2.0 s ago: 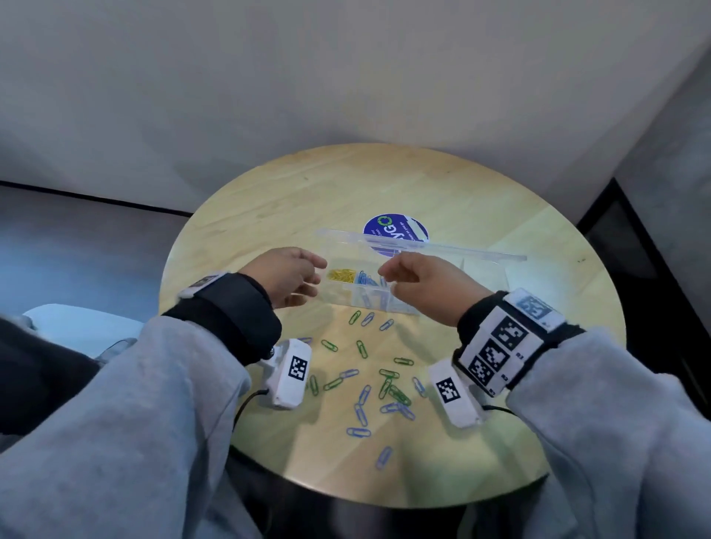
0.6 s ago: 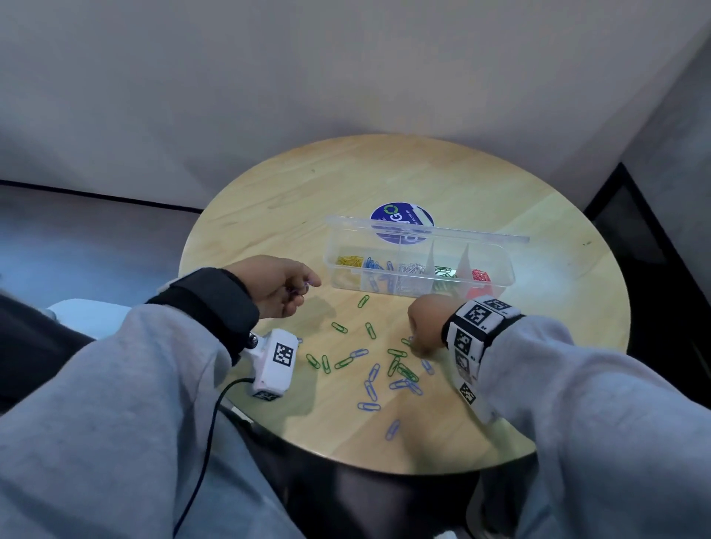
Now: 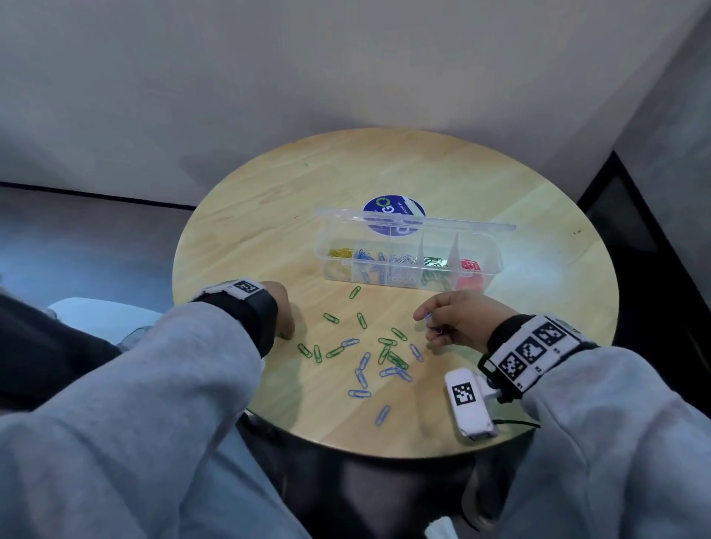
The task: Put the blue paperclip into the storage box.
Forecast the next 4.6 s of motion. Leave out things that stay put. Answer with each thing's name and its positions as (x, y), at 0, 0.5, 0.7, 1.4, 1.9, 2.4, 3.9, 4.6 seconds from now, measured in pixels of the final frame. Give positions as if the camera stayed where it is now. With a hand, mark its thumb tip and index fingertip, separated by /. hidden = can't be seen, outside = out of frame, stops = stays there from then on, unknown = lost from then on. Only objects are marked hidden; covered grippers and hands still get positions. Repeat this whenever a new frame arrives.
blue paperclip: (389, 372) (389, 372) (389, 372) (389, 372) (389, 372) (389, 372) (405, 378) (416, 376)
bunch of blue paperclips: hidden (307, 317) (320, 298) hidden hidden hidden hidden hidden
bunch of blue paperclips: (430, 321) (443, 330) hidden hidden hidden hidden hidden hidden
left hand: (289, 337)/(275, 332) (313, 314)/(315, 320) (323, 288)/(327, 290) (349, 331)/(346, 326) (357, 335)/(355, 335) (360, 319)/(359, 317) (374, 373)/(370, 354) (377, 366)/(375, 349)
right hand: (432, 324)/(420, 322) (430, 323)/(428, 326) (419, 332)/(432, 339) (427, 343)/(432, 341) (427, 349)/(421, 351) (428, 346)/(434, 346) (408, 376)/(403, 371) (426, 372)/(426, 372)

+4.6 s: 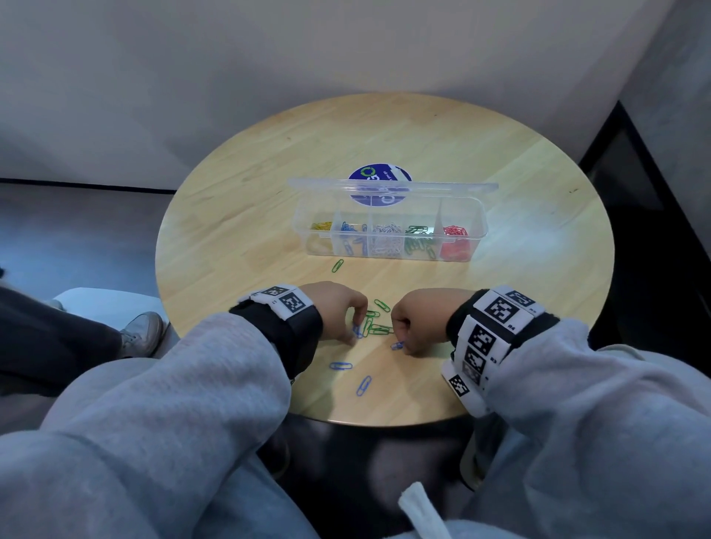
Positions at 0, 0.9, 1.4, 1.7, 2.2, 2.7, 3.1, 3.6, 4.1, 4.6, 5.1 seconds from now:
blue paperclip: (341, 366) (341, 366) (341, 366) (341, 366) (341, 366) (341, 366) (341, 366) (341, 366) (344, 365) (331, 299) hidden
blue paperclip: (398, 346) (396, 316) hidden hidden hidden hidden hidden hidden hidden hidden hidden
blue paperclip: (386, 346) (386, 346) (386, 346) (388, 352) (398, 357) (389, 356) (381, 356) (376, 362) (377, 369) (377, 324) hidden
bunch of blue paperclips: hidden hidden hidden (319, 303) (318, 306) (316, 309) (315, 312) hidden hidden hidden (289, 283)
bunch of blue paperclips: hidden hidden (424, 311) hidden hidden hidden (411, 319) (407, 322) (403, 324) (399, 327) (408, 306)
left hand: (360, 338)/(357, 322) (349, 338)/(349, 332) (337, 300)/(335, 290) (332, 302)/(349, 295) (354, 338)/(353, 329) (332, 321)/(331, 319) (320, 308)/(321, 296) (339, 352)/(339, 343) (341, 363)/(341, 357) (320, 306)/(315, 296) (309, 277)/(321, 274)
right hand: (408, 341)/(407, 342) (403, 323)/(399, 315) (408, 307)/(402, 310) (402, 347)/(385, 349) (401, 354)/(402, 351) (404, 327)/(388, 333) (401, 310)/(389, 321) (372, 364)/(388, 354) (382, 360)/(385, 358) (383, 327)/(371, 335) (365, 381)/(359, 372)

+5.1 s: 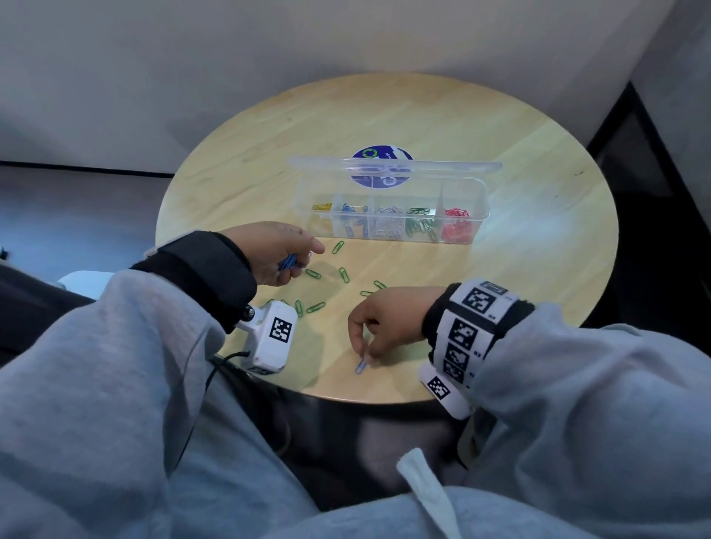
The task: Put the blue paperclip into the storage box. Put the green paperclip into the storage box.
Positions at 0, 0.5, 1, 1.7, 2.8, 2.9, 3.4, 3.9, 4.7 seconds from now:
bunch of blue paperclips: (288, 262) (293, 266) (312, 217) (337, 190) (350, 213) (350, 213) (350, 213) hidden hidden
bunch of blue paperclips: (407, 287) (416, 267) (424, 246) (364, 190) (350, 213) (350, 213) (350, 213) hidden hidden
bunch of green paperclips: (372, 301) (372, 301) (372, 301) (372, 301) (372, 301) (371, 300) (368, 307) (382, 288) (408, 253)
bunch of green paperclips: (307, 308) (307, 308) hidden hidden (303, 309) (305, 309) (318, 297) (332, 285) (306, 255)
left hand: (309, 256)/(320, 253) (301, 262)/(324, 271) (317, 206)/(336, 199) (337, 177)/(352, 168) (302, 310)/(292, 304) (311, 308)/(305, 294) (315, 311)/(322, 299) (327, 291)/(333, 282) (318, 231)/(324, 242)
right hand: (364, 359)/(357, 351) (369, 350)/(374, 349) (405, 236)/(393, 232) (370, 195)/(371, 171) (379, 318)/(378, 280) (376, 321)/(373, 283) (373, 308)/(372, 302) (392, 302)/(388, 303) (401, 245)/(405, 244)

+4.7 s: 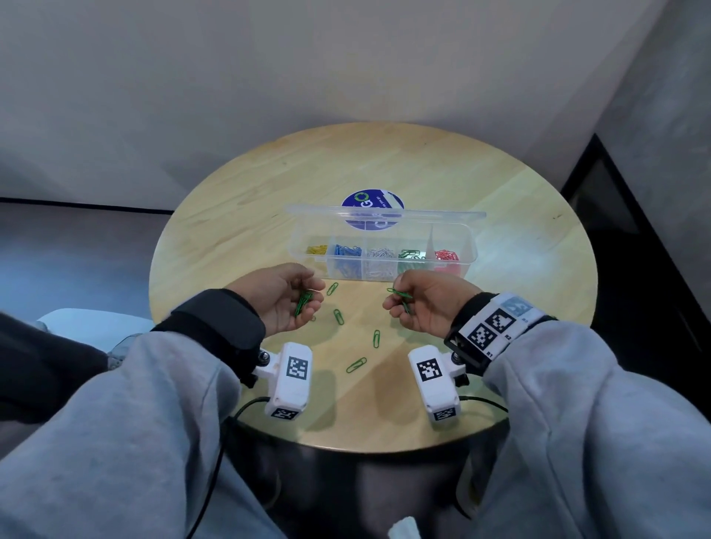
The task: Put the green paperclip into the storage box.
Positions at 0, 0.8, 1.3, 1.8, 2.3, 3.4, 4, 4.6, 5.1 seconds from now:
green paperclip: (332, 288) (332, 288) (332, 288) (332, 288) (332, 288) (332, 288) (332, 288) (336, 285) (345, 300)
green paperclip: (355, 365) (355, 365) (355, 365) (355, 365) (355, 365) (363, 373) (398, 340) hidden hidden
bunch of green paperclips: (402, 298) hidden hidden hidden (389, 330) hidden hidden (438, 272) (441, 247)
bunch of green paperclips: (303, 301) hidden hidden hidden (288, 298) hidden (301, 289) hidden hidden
left hand: (314, 276)/(321, 287) (304, 321)/(312, 313) (302, 321)/(297, 304) (305, 326)/(297, 327) (298, 289)/(295, 286) (327, 325)/(329, 322) (305, 283)/(304, 280) (334, 286)/(329, 285) (342, 302)/(332, 306)
right hand: (394, 289)/(399, 289) (390, 336)/(376, 331) (392, 345)/(382, 339) (393, 350)/(392, 348) (379, 329)/(371, 325) (368, 369)/(366, 369) (384, 336)/(392, 332) (426, 261)/(417, 265) (440, 245)/(428, 236)

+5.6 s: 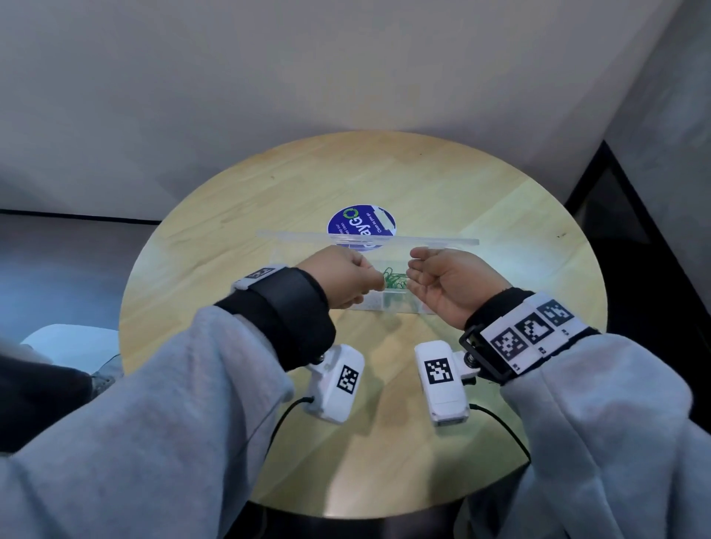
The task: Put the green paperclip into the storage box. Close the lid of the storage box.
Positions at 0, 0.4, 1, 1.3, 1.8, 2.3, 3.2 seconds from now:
clear plastic storage box with lid: (367, 276) (367, 276) (367, 276) (369, 275) (367, 279) (361, 282) (354, 294)
left hand: (383, 281)/(375, 283) (405, 267)/(410, 254) (356, 226)/(367, 229) (293, 272)/(309, 241) (282, 293)/(301, 263) (273, 287)/(280, 281) (280, 308)/(274, 294)
right hand: (421, 277)/(404, 253) (437, 285)/(419, 277) (449, 247)/(445, 214) (439, 282)/(426, 253) (428, 307)/(421, 271) (423, 309)/(418, 277) (420, 318)/(414, 272)

